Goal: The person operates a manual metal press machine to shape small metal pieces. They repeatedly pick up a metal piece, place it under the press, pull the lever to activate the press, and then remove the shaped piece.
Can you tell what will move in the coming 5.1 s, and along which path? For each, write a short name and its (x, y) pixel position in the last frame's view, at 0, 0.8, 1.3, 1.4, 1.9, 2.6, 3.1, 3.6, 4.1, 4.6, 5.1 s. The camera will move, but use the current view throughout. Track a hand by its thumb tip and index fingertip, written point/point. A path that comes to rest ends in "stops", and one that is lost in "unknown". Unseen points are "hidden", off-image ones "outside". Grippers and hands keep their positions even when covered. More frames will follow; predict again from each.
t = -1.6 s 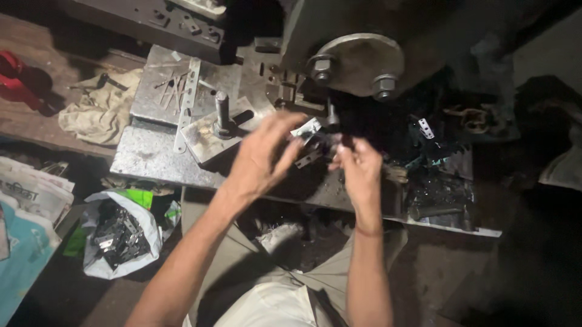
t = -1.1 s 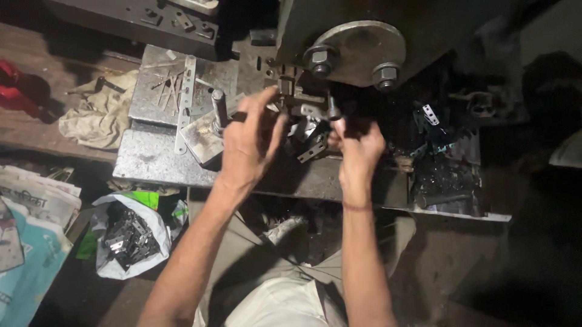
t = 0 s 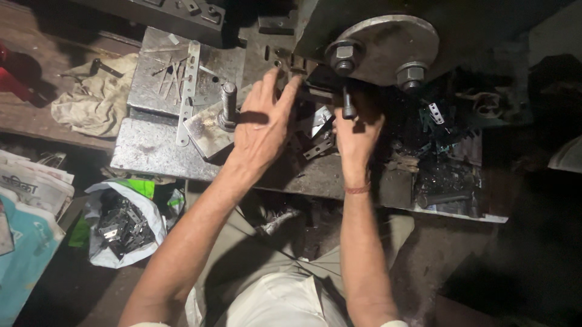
small perforated metal strip: hidden hidden hidden hidden (350, 147) (355, 155) (357, 154) (357, 155) (353, 155) (343, 172) (336, 124)
left hand: (276, 107)/(294, 74) (275, 108)/(295, 76) (280, 142)/(295, 115) (282, 167)/(291, 143) (278, 164)/(281, 149) (274, 179)/(284, 144) (319, 158)/(329, 131) (279, 174)/(287, 160) (287, 178)/(287, 162) (332, 165)/(330, 146) (276, 114)/(282, 67)
right hand: (341, 105)/(346, 106) (346, 108)/(351, 103) (373, 125)/(373, 121) (381, 145)/(382, 141) (343, 165)/(350, 168) (351, 170)/(356, 175) (351, 169)/(356, 173) (352, 169)/(357, 173) (353, 171)/(358, 172) (326, 180)/(333, 174) (332, 134)/(341, 129)

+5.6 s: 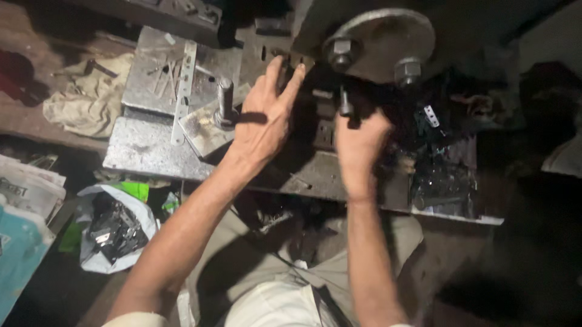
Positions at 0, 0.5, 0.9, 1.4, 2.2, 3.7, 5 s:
small perforated metal strip: hidden hidden hidden hidden (338, 105) hidden (312, 107)
left hand: (276, 105)/(297, 63) (280, 102)/(300, 69) (284, 104)/(300, 63) (283, 104)/(299, 62) (283, 100)/(298, 70) (278, 105)/(297, 70) (270, 92)/(266, 55)
right hand: (345, 105)/(349, 106) (341, 100)/(347, 115) (339, 99)/(341, 112) (342, 107)/(349, 102) (340, 117)/(339, 112) (357, 113)/(357, 108) (313, 124)/(320, 106)

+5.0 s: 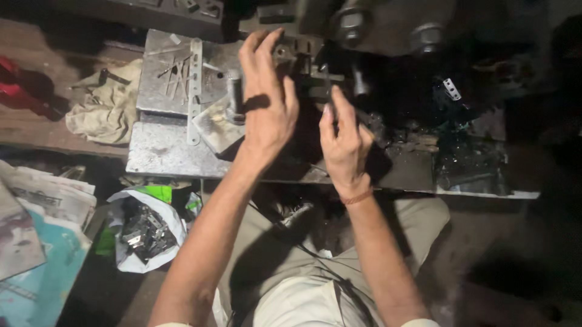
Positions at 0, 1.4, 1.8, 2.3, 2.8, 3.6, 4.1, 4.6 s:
small perforated metal strip: (327, 88) hidden hidden (376, 81) (365, 87) (345, 99) (328, 76) hidden
left hand: (282, 76)/(274, 35) (295, 80)/(305, 47) (299, 79)/(306, 58) (293, 77)/(304, 59) (299, 84)/(318, 56) (297, 82)/(306, 58) (292, 79)/(295, 58) (295, 86)/(302, 50)
right hand: (329, 107)/(336, 87) (391, 84)/(387, 92) (367, 92)/(370, 86) (387, 90)/(384, 93) (345, 95)/(351, 101) (349, 111)/(351, 106) (342, 83)/(341, 86) (359, 82)/(362, 76)

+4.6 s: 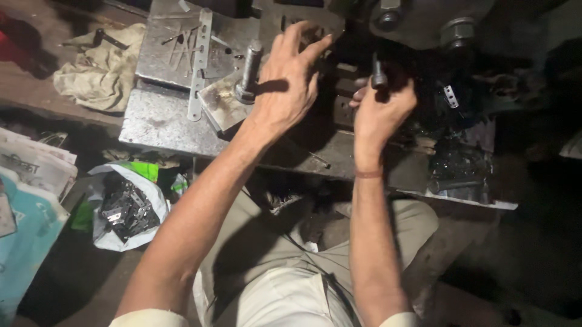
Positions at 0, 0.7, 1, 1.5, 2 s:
left hand: (313, 72)/(327, 36) (312, 68)/(328, 36) (311, 74)/(333, 41) (318, 75)/(345, 44) (319, 73)/(339, 48)
right hand: (375, 78)/(378, 72) (375, 77)/(383, 70) (367, 75)/(392, 73) (384, 66)/(389, 65) (371, 80)/(382, 76)

